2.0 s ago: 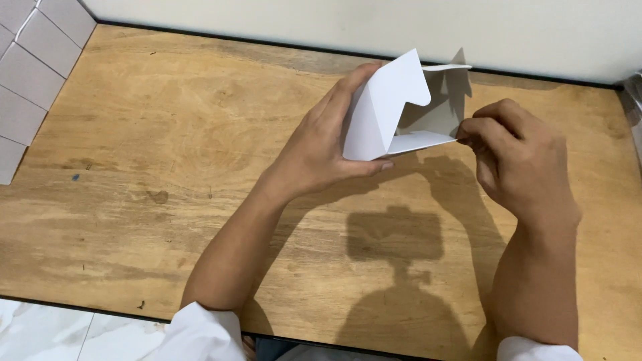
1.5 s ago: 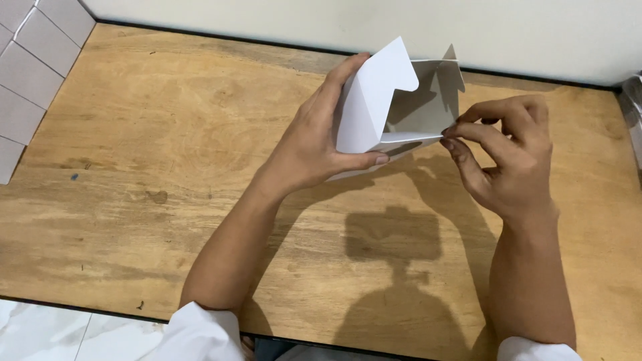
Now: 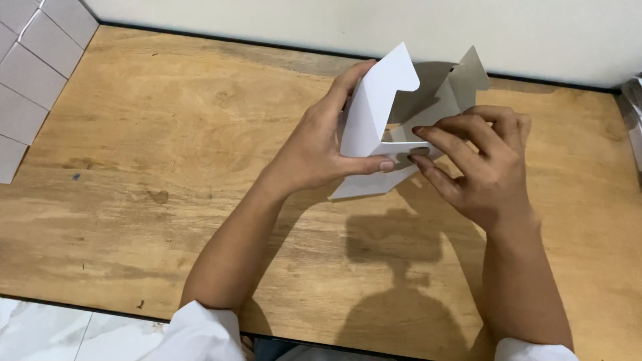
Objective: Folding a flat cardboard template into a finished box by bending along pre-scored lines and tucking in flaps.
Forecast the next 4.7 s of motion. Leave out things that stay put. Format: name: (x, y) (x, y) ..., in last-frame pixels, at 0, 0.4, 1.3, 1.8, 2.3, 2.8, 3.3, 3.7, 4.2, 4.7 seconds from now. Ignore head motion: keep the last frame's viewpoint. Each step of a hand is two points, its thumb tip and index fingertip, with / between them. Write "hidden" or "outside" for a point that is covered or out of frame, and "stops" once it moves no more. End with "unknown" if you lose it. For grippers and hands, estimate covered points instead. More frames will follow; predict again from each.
white cardboard box with oval window: (403, 120) (412, 135) (421, 112) (396, 104) (385, 103) (403, 98) (417, 118) (400, 140) (395, 139) (420, 104)
left hand: (395, 165)/(378, 65) (405, 176)/(393, 81) (371, 107)/(357, 92) (389, 127)/(365, 98) (382, 123)/(368, 101) (389, 127)/(363, 97) (370, 112)/(357, 91) (389, 139)/(374, 100) (386, 134)/(372, 98) (388, 126)/(357, 98)
right hand: (409, 150)/(422, 131) (423, 145)/(438, 143) (448, 133)/(481, 91) (405, 141)/(401, 123) (399, 143)/(394, 119) (398, 148)/(433, 95) (432, 127)/(442, 99) (417, 137)/(409, 117) (413, 138)/(407, 114) (445, 123)/(453, 101)

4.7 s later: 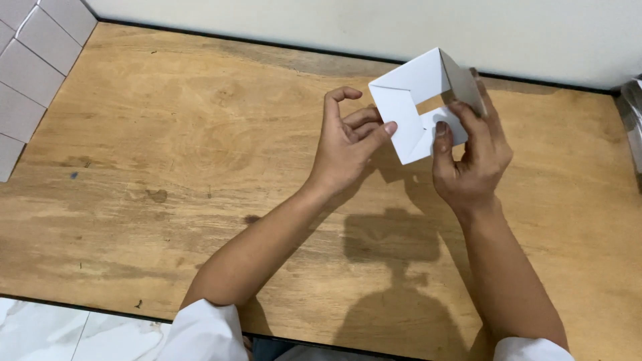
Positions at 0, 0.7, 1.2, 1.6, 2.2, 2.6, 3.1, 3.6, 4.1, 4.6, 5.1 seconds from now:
white cardboard box with oval window: (423, 105) (403, 94) (408, 95) (407, 91) (411, 85) (389, 119) (378, 173) (374, 177) (375, 178) (372, 170) (383, 180)
left hand: (390, 126)/(360, 98) (390, 131)/(377, 108) (386, 131)/(377, 108) (385, 131)/(375, 105) (400, 142)/(381, 113) (380, 153)/(372, 115) (359, 203)/(362, 194) (363, 212)/(363, 210) (368, 214)/(368, 212) (355, 194)/(351, 194) (381, 237)/(351, 234)
right hand: (448, 124)/(456, 103) (419, 130)/(438, 109) (419, 129)/(472, 106) (443, 115)/(452, 116) (433, 115)/(451, 79) (393, 147)/(397, 122) (400, 208)/(399, 197) (395, 207)/(395, 202) (392, 203)/(391, 208) (389, 204)/(424, 178) (408, 203)/(407, 194)

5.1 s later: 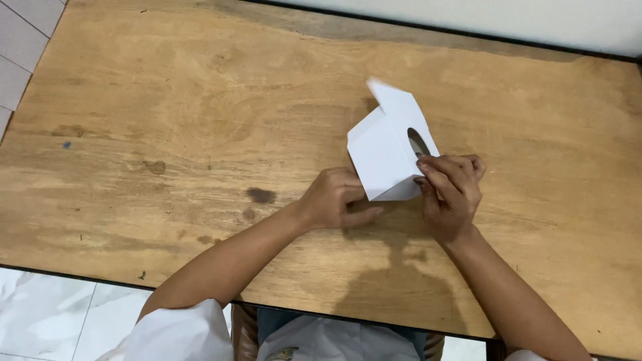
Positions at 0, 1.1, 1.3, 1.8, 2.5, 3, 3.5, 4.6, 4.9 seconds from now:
white cardboard box with oval window: (391, 150) (392, 143) (391, 143) (387, 145) (391, 147) (398, 139) (395, 147) (394, 144) (387, 151)
left hand: (388, 210)/(356, 207) (370, 177)/(375, 169) (370, 177)/(372, 176) (372, 180)/(374, 181) (374, 179)/(376, 183) (372, 182)/(374, 174) (377, 192)/(375, 187) (363, 192)/(368, 189) (374, 194)/(349, 174)
right hand: (417, 175)/(416, 166) (416, 178)/(419, 174) (418, 174)/(415, 177) (411, 173)/(406, 176) (401, 178)/(397, 176) (422, 174)/(428, 158) (401, 186)/(398, 189) (401, 181)/(404, 168) (400, 186)/(397, 181)

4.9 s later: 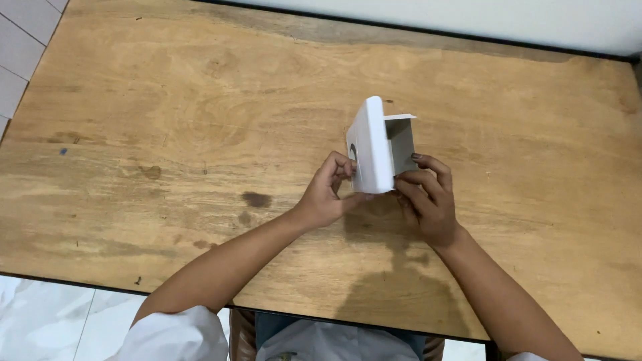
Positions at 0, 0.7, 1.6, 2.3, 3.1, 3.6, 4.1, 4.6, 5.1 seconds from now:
white cardboard box with oval window: (381, 153) (375, 158) (374, 153) stops
left hand: (370, 197)/(344, 177) (372, 204)/(354, 178) (371, 197)/(355, 170) (366, 194)/(350, 166) (368, 197)/(351, 167) (365, 192)/(348, 163) (367, 194)/(354, 165) stops
right hand: (395, 188)/(392, 183) (398, 186)/(396, 188) (397, 185)/(397, 184) (373, 182)/(375, 182) (404, 173)/(400, 177) (387, 184)/(389, 167) (392, 183)/(394, 176) (392, 180)/(391, 181) (385, 181)/(380, 183)

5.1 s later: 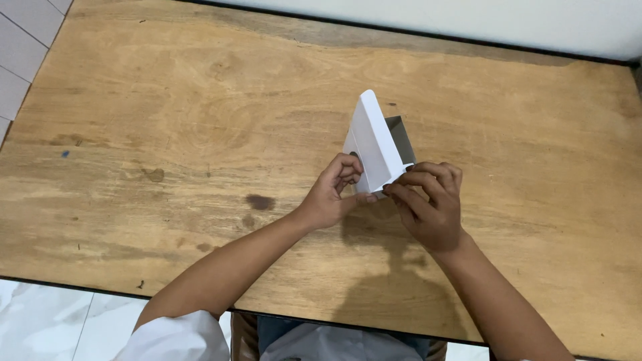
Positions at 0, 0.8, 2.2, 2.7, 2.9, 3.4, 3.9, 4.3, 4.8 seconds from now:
white cardboard box with oval window: (378, 153) (380, 156) (366, 167) (389, 156) stops
left hand: (375, 198)/(361, 172) (376, 200)/(361, 175) (327, 140)/(333, 133) (351, 184)/(343, 170) (383, 206)/(375, 178) (377, 194)/(373, 177) (380, 195)/(377, 182) stops
right hand: (391, 185)/(386, 187) (408, 183)/(405, 183) (388, 214)/(382, 191) (387, 197)/(384, 186) (393, 191)/(390, 184) (406, 181)/(397, 181) (405, 184)/(395, 184) (396, 184)/(391, 185) (425, 169)/(417, 172)

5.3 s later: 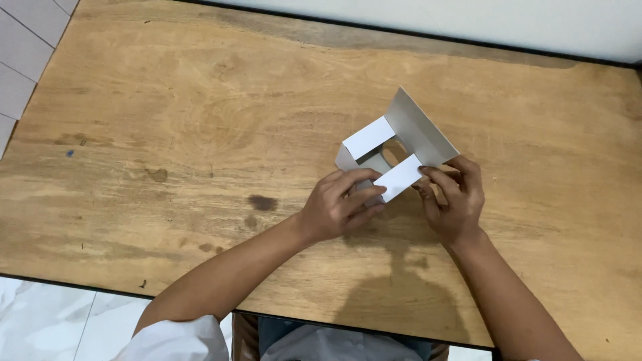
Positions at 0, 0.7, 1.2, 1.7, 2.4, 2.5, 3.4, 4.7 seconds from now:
white cardboard box with oval window: (385, 157) (390, 162) (389, 178) (379, 181) (382, 164) stops
left hand: (383, 204)/(386, 188) (365, 178)/(365, 135) (369, 200)/(364, 135) (365, 192)/(363, 147) (374, 196)/(377, 177) (375, 196)/(377, 179) stops
right hand: (421, 179)/(423, 168) (434, 178)/(437, 161) (430, 187)/(436, 160) (407, 194)/(423, 154) (409, 185)/(407, 177) (407, 184)/(404, 177) (401, 182)/(400, 185) (399, 184)/(396, 182)

